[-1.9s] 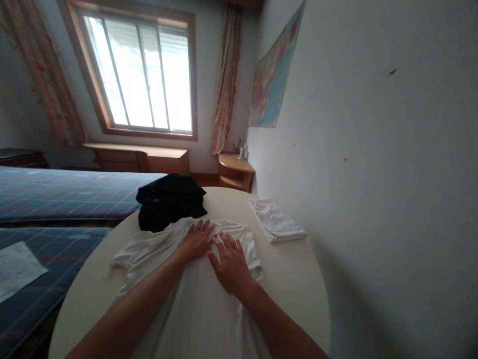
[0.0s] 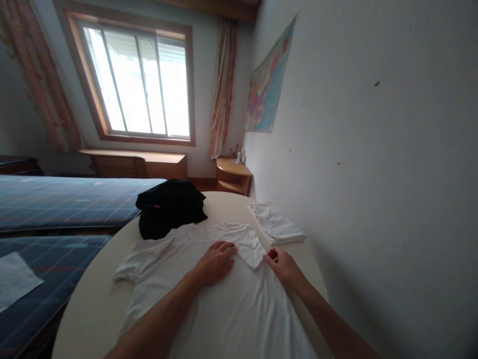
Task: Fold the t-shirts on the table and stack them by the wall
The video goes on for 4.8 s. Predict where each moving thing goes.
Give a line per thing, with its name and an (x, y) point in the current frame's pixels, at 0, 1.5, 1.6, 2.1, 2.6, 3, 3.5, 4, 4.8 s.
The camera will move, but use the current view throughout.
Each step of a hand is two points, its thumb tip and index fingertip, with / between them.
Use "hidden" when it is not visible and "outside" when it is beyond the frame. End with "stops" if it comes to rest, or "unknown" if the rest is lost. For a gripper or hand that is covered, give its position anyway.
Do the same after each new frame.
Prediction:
white t-shirt: (215, 301) (199, 303) (199, 303) (207, 301) (223, 291) (223, 297) (225, 302) (226, 303) (213, 294)
left hand: (232, 261)/(240, 250) (217, 242)/(220, 237) (218, 244)/(220, 237) (224, 241)/(227, 234) (233, 236)/(236, 228) (230, 258)/(237, 245) (229, 258)/(239, 247) (229, 258)/(238, 248) (199, 249)/(203, 240)
right hand: (264, 254)/(266, 258) (226, 300)/(216, 295) (229, 291)/(216, 288) (222, 288)/(226, 262) (235, 270)/(238, 247) (238, 272)/(238, 249) (274, 299)/(276, 300) (265, 355)/outside (237, 272)/(235, 260)

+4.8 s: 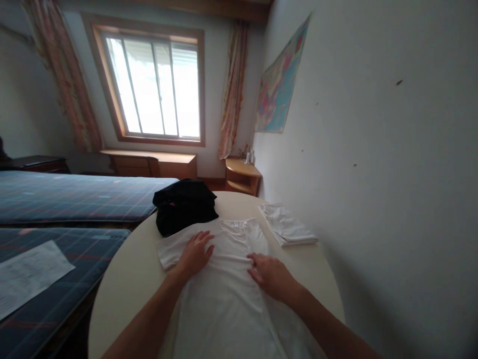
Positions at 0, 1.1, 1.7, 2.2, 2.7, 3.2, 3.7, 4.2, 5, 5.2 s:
left hand: (212, 246)/(215, 238) (180, 236)/(179, 236) (182, 232)/(174, 223) (210, 238)/(208, 226) (191, 237)/(192, 236) (196, 238)/(195, 241) (202, 248)/(202, 237) (205, 246)/(206, 236) (206, 226)/(212, 226) (205, 224)/(209, 225)
right hand: (249, 270)/(246, 258) (217, 250)/(223, 236) (216, 251)/(222, 235) (221, 244)/(222, 233) (214, 259)/(211, 255) (225, 240)/(221, 241) (226, 244)/(219, 242) (227, 243)/(223, 237) (229, 242)/(224, 235) (229, 239)/(227, 232)

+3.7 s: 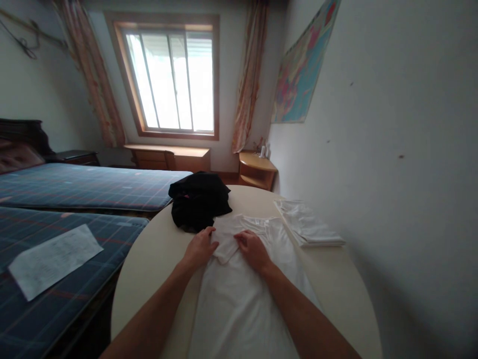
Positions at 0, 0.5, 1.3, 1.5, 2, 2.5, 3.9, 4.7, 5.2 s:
left hand: (216, 242)/(216, 231) (218, 240)/(219, 230) (220, 219)/(225, 220) (219, 217)/(223, 219) (212, 221)/(212, 219) (214, 239)/(211, 231) (215, 247)/(215, 233) (212, 245)/(221, 229) (215, 246)/(223, 229)
right hand: (240, 239)/(233, 238) (241, 239)/(237, 232) (243, 238)/(238, 231) (243, 235)/(241, 228) (221, 264)/(227, 254) (224, 264)/(221, 258) (224, 260)/(226, 236) (241, 226)/(250, 218) (242, 219)/(249, 217)

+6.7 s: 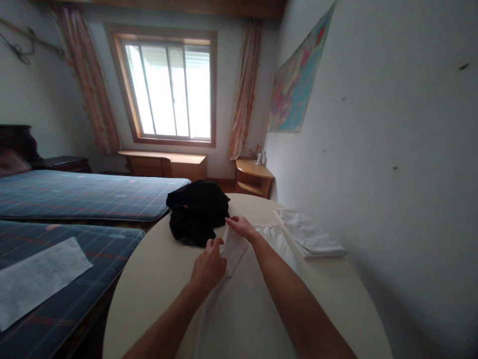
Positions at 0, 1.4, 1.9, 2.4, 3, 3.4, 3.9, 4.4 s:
white t-shirt: (248, 292) (251, 296) (251, 303) (252, 304) (248, 294) stops
left hand: (218, 259)/(222, 246) (214, 252)/(211, 251) (212, 254)/(209, 254) (213, 253)/(209, 253) (212, 255)/(213, 251) (212, 255)/(214, 248) (212, 257)/(219, 246) (216, 260)/(220, 241)
right hand: (225, 219)/(226, 225) (242, 248)/(241, 241) (224, 278)/(227, 270) (225, 269)/(224, 269) (220, 226)/(224, 228) (217, 225)/(220, 228) (221, 231)/(218, 224) (229, 236)/(233, 236)

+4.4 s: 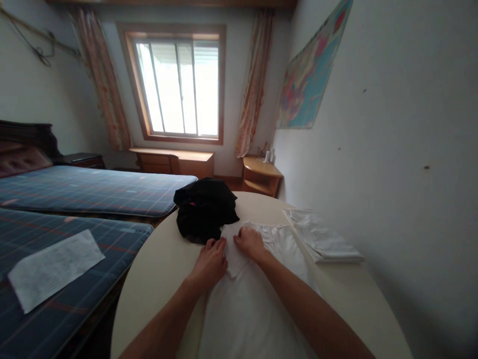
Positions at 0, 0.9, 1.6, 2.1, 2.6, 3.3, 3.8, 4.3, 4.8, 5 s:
white t-shirt: (255, 292) (254, 293) (255, 293) (254, 292) (253, 294) (272, 302) (280, 309) (270, 300) (262, 278) (261, 277)
left hand: (222, 260)/(226, 240) (232, 264)/(233, 242) (219, 259)/(212, 261) (220, 261)/(217, 259) (226, 262)/(228, 257) (261, 265)/(260, 260) (271, 290)/(268, 263) (265, 269)/(258, 248) (250, 272)/(246, 251) (243, 270)/(240, 250)
right hand: (235, 236)/(239, 236) (238, 238)/(239, 230) (220, 240)/(222, 228) (217, 235)/(225, 232) unknown

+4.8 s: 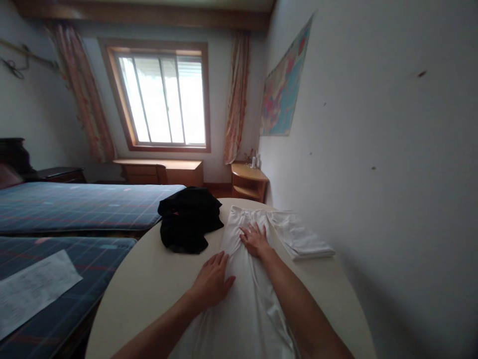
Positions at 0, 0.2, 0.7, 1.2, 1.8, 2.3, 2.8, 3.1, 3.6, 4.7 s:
white t-shirt: (245, 281) (243, 280) (241, 278) (238, 274) (243, 275) (245, 275) (246, 277) stops
left hand: (231, 276)/(228, 256) (224, 275)/(222, 256) (226, 274)/(225, 255) (208, 275)/(208, 268) (223, 287)/(224, 271) (229, 287)/(232, 283) (216, 272)/(225, 261) (216, 269)/(224, 259) (217, 268)/(224, 258) (221, 274)/(227, 262)
right hand: (240, 234)/(240, 227) (241, 233)/(241, 225) (236, 240)/(240, 231) (237, 246)/(241, 236) (240, 288)/(236, 267) (243, 286)/(231, 285) outside/(220, 333) outside/(205, 347) (217, 354)/(204, 337) (239, 294)/(244, 296)

